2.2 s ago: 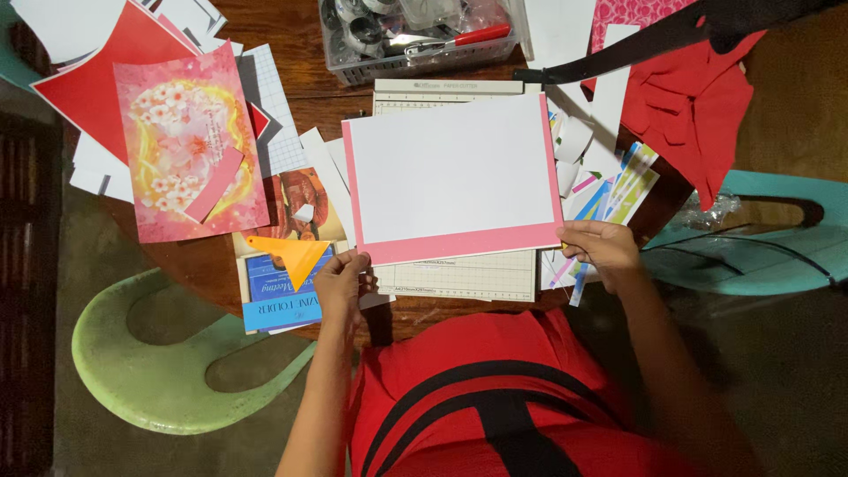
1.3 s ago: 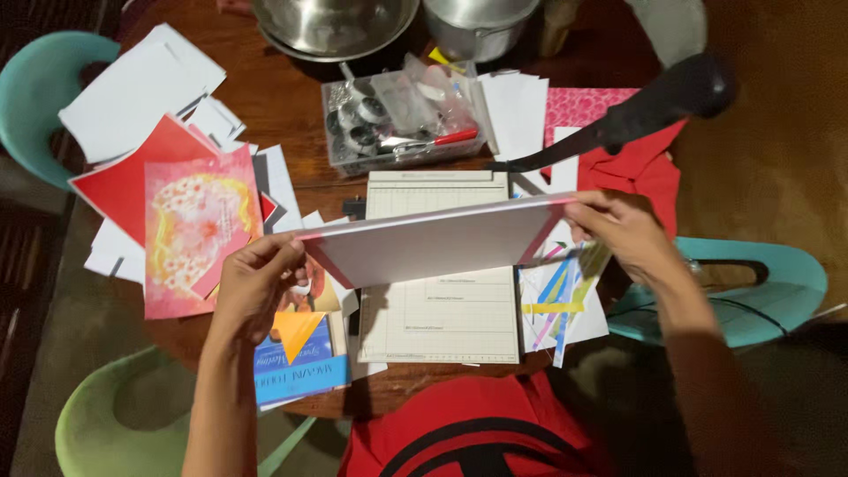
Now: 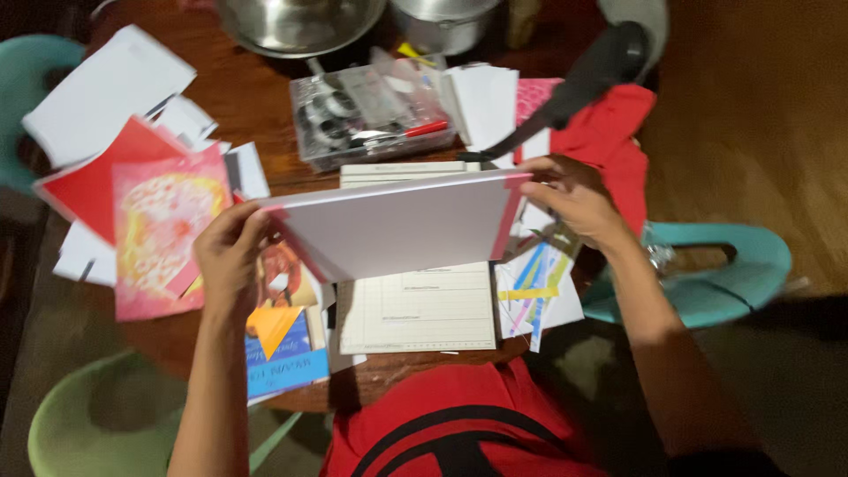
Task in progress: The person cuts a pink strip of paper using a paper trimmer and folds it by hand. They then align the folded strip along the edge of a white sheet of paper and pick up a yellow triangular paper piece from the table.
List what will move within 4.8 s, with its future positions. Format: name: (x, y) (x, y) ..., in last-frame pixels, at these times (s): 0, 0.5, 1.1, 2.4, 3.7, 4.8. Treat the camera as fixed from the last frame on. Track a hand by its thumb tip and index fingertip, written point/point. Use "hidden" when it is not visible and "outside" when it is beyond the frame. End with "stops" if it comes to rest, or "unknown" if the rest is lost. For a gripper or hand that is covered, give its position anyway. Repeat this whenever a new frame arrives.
white sheet with pink borders: (400, 228) (409, 221) (405, 225) (409, 217) (403, 218) (268, 266)
pink paper strip: (398, 189) hidden hidden hidden (410, 252) (459, 288)
left hand: (262, 215)/(269, 209) (260, 214)/(267, 204) (272, 213)/(275, 204) (262, 209)/(266, 199) (288, 282)/(288, 271) (194, 351)/(194, 340)
right hand: (524, 191)/(520, 173) (526, 185)/(523, 166) (534, 184)/(529, 170) (529, 175)/(524, 163) (526, 239)/(516, 228) (511, 224)/(510, 212)

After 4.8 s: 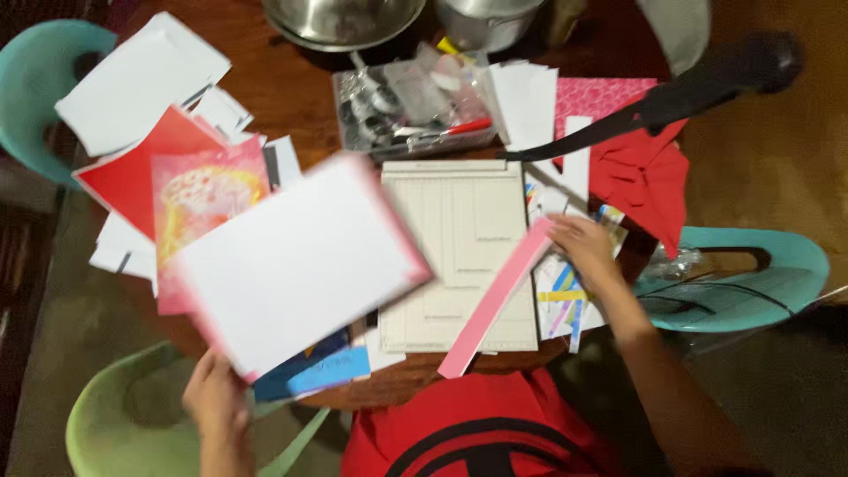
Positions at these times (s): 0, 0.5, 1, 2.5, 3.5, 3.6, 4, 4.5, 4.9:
white sheet with pink borders: (299, 265) (249, 255) stops
pink paper strip: (497, 297) (497, 284) (515, 265) (520, 253) (516, 259) (516, 258) (513, 255) (516, 259) (509, 258)
black paper trimmer blade arm: (656, 109) (656, 109) (656, 109) (656, 109) (656, 109) (656, 109) (656, 109) (536, 304) (526, 280)
left hand: (228, 350)/(228, 339) (293, 348)/(261, 346) (520, 226)/(519, 196) (527, 211)/(524, 183) (518, 219)/(519, 184) (516, 219)/(517, 182) (509, 214)/(508, 172) (512, 218)/(512, 180) (506, 250)/(504, 181)
right hand: (553, 234)/(551, 221) (523, 253)/(543, 231) (522, 312)/(534, 288) (534, 313)/(531, 308) (532, 330)/(529, 323) (529, 330)/(528, 321) (800, 53)/(741, 24) (566, 400)/(565, 376) (550, 368)/(533, 381)

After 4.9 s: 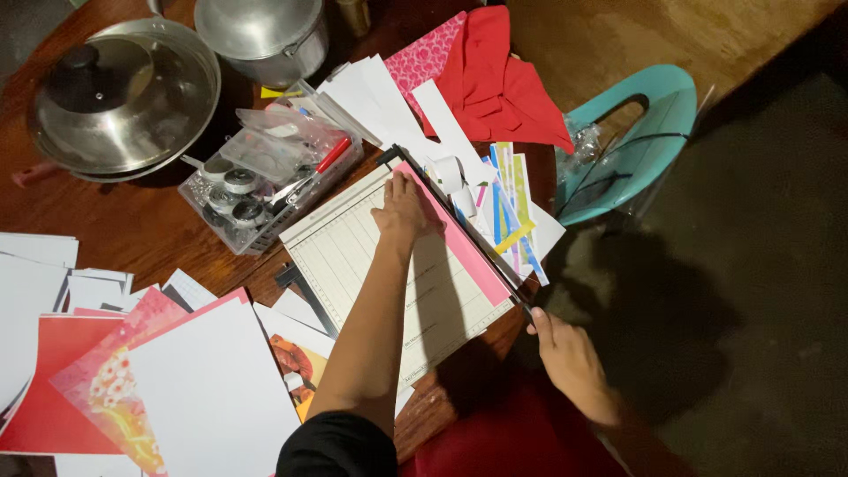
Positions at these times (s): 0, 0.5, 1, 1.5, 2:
white sheet with pink borders: (215, 397) (215, 397) (215, 397) (215, 397) (209, 376)
pink paper strip: (454, 236) (455, 232) (412, 268) (440, 255) (441, 276)
black paper trimmer blade arm: (480, 245) (512, 257) (429, 67) stops
left hand: (445, 233)/(407, 174) (442, 227)/(406, 168) (377, 312)/(358, 283) (268, 453)/(269, 463) (230, 440)/(233, 440)
right hand: (540, 313)/(536, 331) (548, 259)/(546, 310) (396, 188)/(392, 169) (449, 179)/(449, 176) (479, 219)/(479, 203)

